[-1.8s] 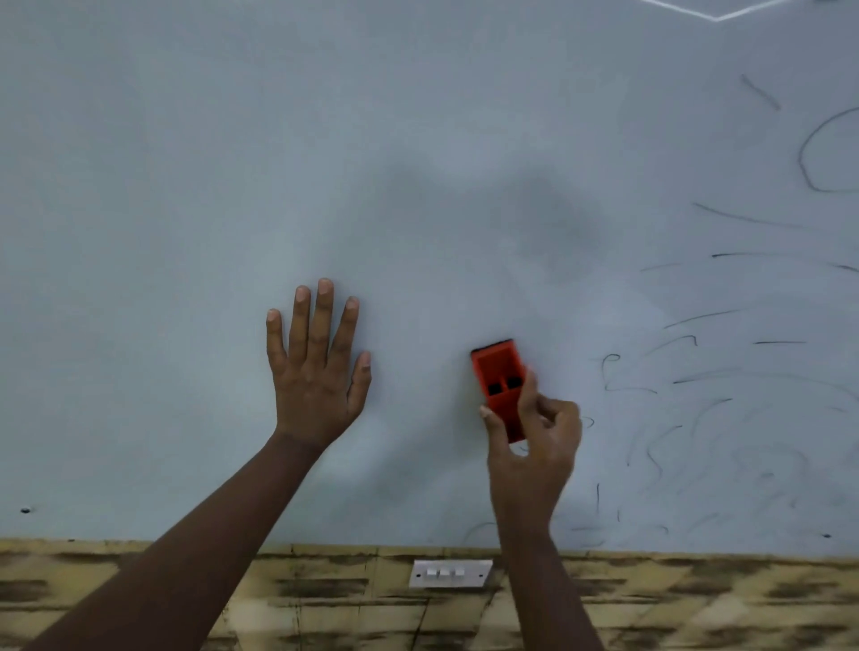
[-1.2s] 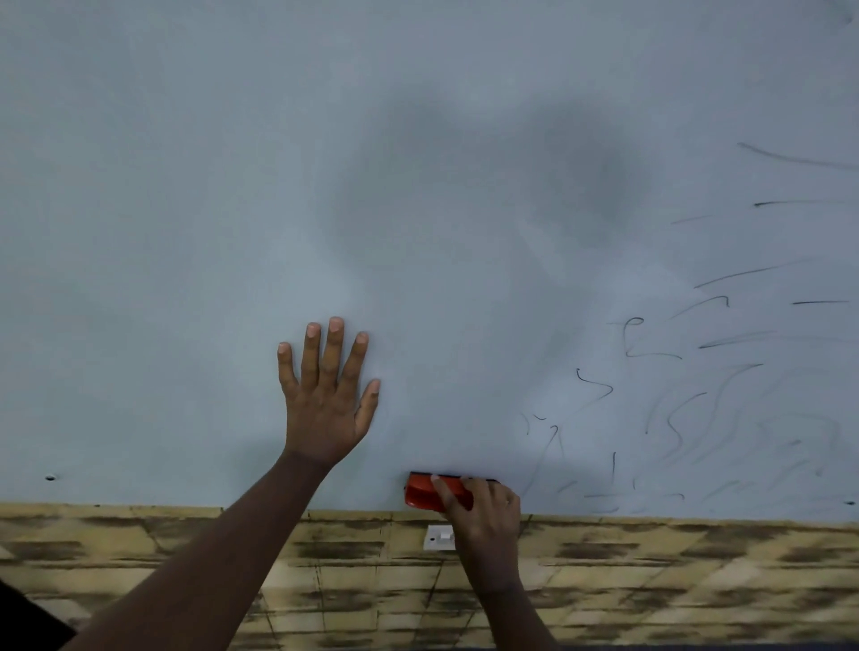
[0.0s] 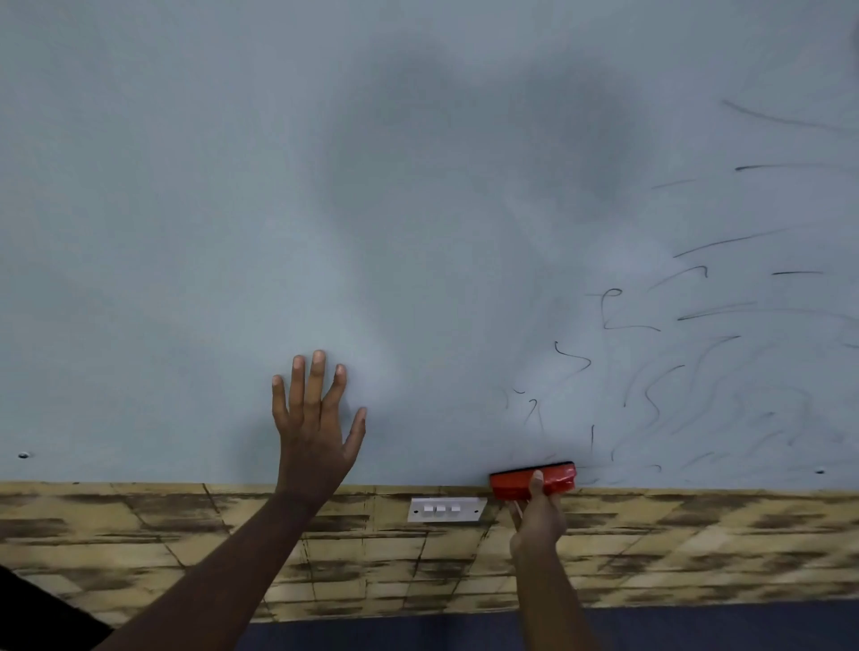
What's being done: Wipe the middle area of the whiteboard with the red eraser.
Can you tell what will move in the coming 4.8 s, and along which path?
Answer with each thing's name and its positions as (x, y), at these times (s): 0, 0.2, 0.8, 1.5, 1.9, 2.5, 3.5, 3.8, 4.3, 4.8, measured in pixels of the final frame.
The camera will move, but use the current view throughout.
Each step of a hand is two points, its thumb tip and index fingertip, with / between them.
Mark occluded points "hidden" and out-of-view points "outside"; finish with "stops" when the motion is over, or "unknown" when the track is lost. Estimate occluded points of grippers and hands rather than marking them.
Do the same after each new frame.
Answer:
red whiteboard eraser: (533, 481) (472, 457) (575, 428) (604, 421) (494, 373) (747, 298) (815, 228) (583, 262) outside (648, 166)
left hand: (359, 404)/(331, 363) (366, 404)/(342, 365) (417, 356)/(414, 316) (422, 358)/(418, 312) (429, 360)/(422, 313) (475, 238)/(468, 171) (495, 222)/(501, 150) (498, 223)/(500, 150) (498, 225)/(501, 154) (503, 104)/outside
right hand: (531, 474)/(532, 479) (467, 456)/(494, 460) (562, 429)/(593, 428) (602, 420)/(646, 424) (481, 389)/(516, 347) (727, 300)/(800, 277) (799, 223)/outside (560, 286)/(612, 217) (849, 100)/outside (637, 185)/(700, 79)

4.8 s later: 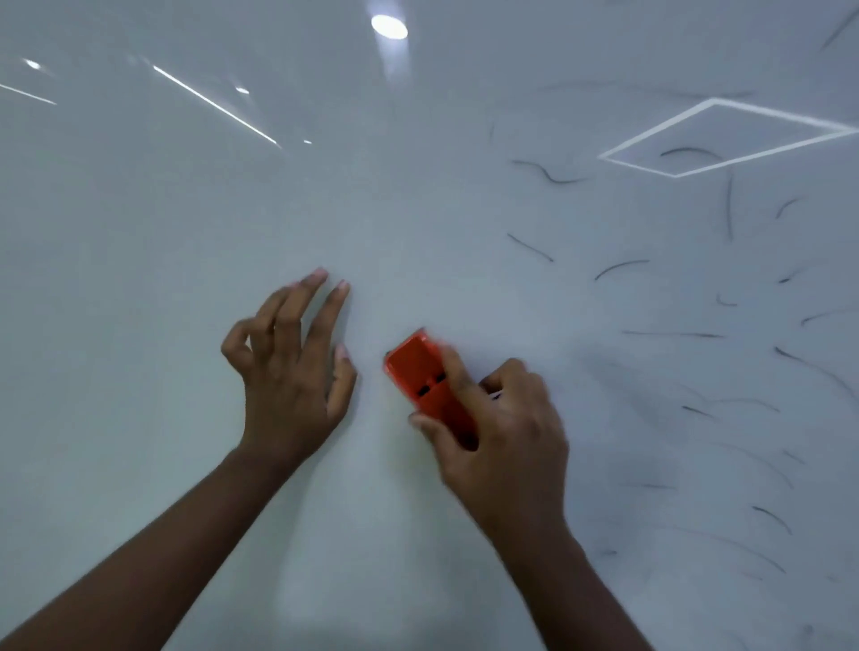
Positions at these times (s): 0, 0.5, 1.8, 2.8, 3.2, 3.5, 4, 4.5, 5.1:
red whiteboard eraser: (435, 388) (572, 252) (478, 176) (537, 45) outside (508, 27) outside outside outside
left hand: (332, 330)/(324, 269) (342, 199)/(328, 110) (343, 200)/(331, 113) outside outside outside outside outside outside
right hand: (429, 402)/(466, 328) (544, 269)/(605, 201) (493, 174)/(508, 83) (561, 45)/outside outside (503, 49)/outside outside outside outside

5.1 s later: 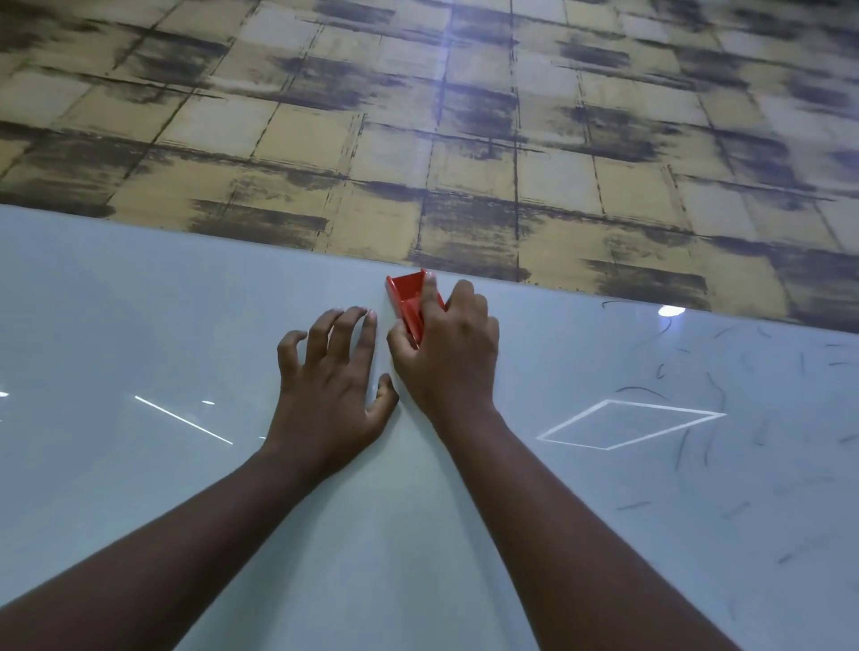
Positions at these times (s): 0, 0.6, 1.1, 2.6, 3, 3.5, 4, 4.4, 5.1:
red whiteboard eraser: (413, 307) (665, 323) (567, 353) (657, 499) (741, 473) outside (780, 616) outside outside
left hand: (383, 378)/(360, 324) (462, 383)/(447, 325) (488, 400)/(479, 343) (485, 492)/(464, 412) (505, 537)/(476, 455) (508, 545)/(477, 465) (501, 610)/(474, 522) outside/(474, 555) outside/(474, 633)
right hand: (399, 323)/(435, 276) (654, 327)/(685, 306) (560, 364)/(582, 318) (636, 519)/(666, 465) (720, 482)/(743, 436) outside/(605, 602) (756, 646)/(780, 579) outside outside

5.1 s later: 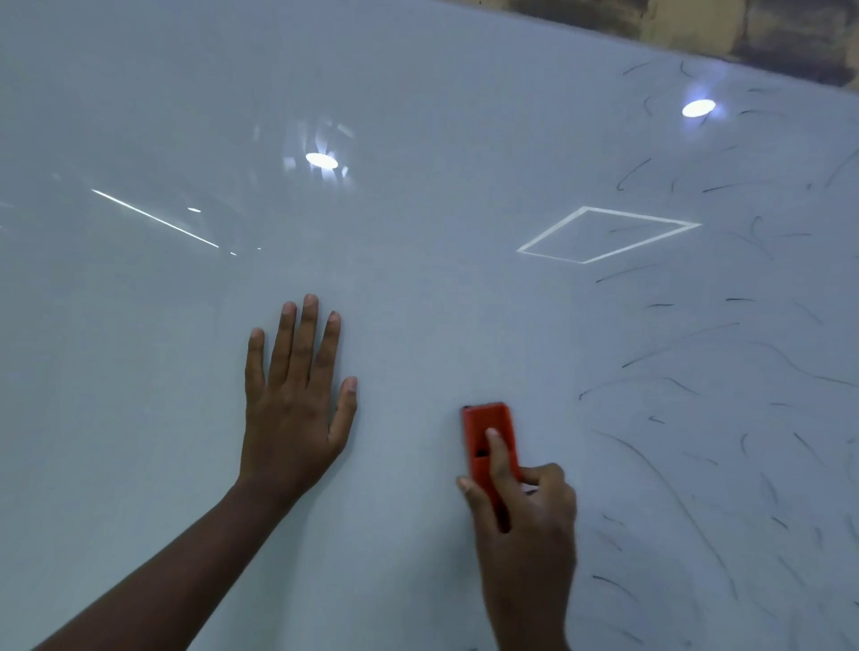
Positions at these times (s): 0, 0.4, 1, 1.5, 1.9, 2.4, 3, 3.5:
red whiteboard eraser: (493, 458) (414, 513) (459, 563) (484, 554) (447, 628) outside outside outside
left hand: (342, 377)/(319, 314) (339, 381)/(318, 319) (335, 454)/(313, 396) (321, 532)/(305, 474) (315, 578)/(300, 520) (314, 594)/(298, 535) (314, 648)/(298, 589) outside/(299, 598)
right hand: (459, 487)/(478, 441) (413, 536)/(443, 471) (421, 599)/(466, 550) (460, 583)/(511, 536) outside/(475, 612) outside/(548, 639) outside outside

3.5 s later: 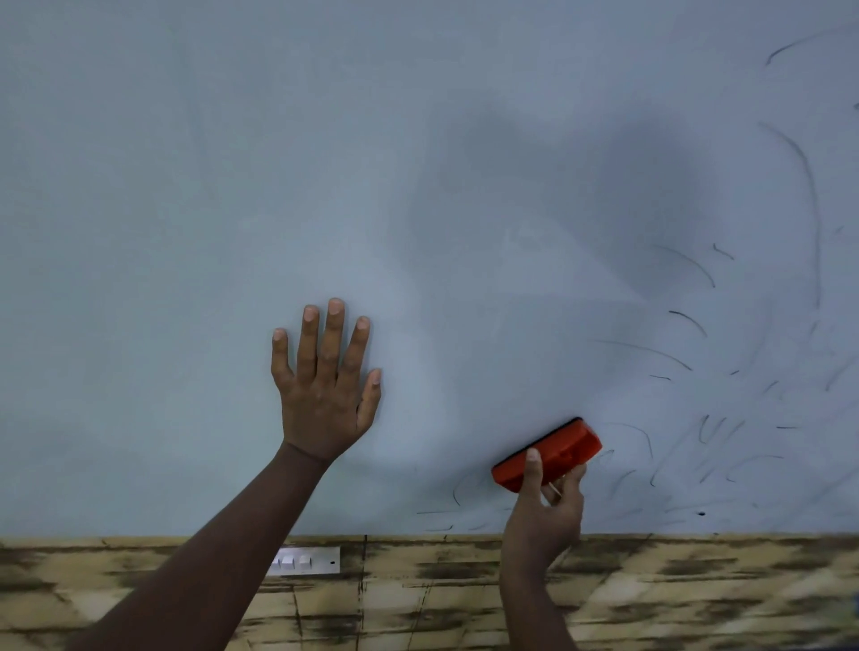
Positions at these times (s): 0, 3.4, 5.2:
red whiteboard eraser: (546, 455) (530, 482) (635, 491)
left hand: (371, 365)/(351, 315) (406, 401)/(390, 356) (498, 383)/(511, 337)
right hand: (542, 457)/(587, 461) (534, 484)/(556, 487) (620, 498)/(657, 488)

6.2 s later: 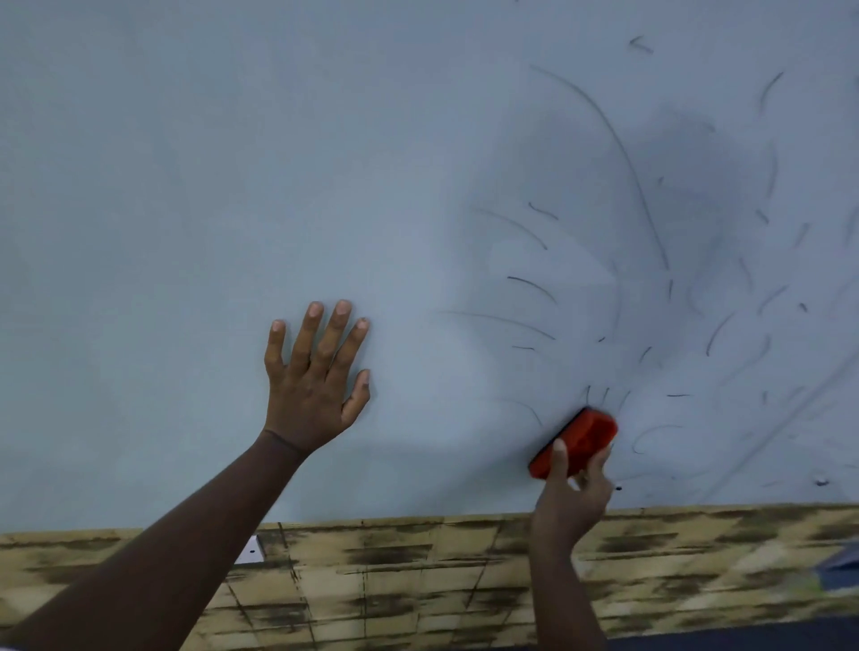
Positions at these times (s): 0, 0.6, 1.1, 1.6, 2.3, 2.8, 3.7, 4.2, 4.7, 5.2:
red whiteboard eraser: (573, 443) (523, 395) (434, 387) (623, 282) (500, 266) (425, 285) (451, 164) outside outside outside
left hand: (359, 364)/(351, 313) (343, 352)/(335, 299) (324, 268)/(301, 201) (327, 272)/(305, 205) (328, 279)/(306, 214) (332, 285)/(307, 222) outside outside outside outside
right hand: (555, 444)/(598, 438) (510, 415)/(550, 375) (424, 413)/(447, 360) (602, 286)/(670, 256) (494, 278)/(544, 221) (414, 309)/(450, 241) (442, 188)/(463, 99) outside (464, 43)/outside outside

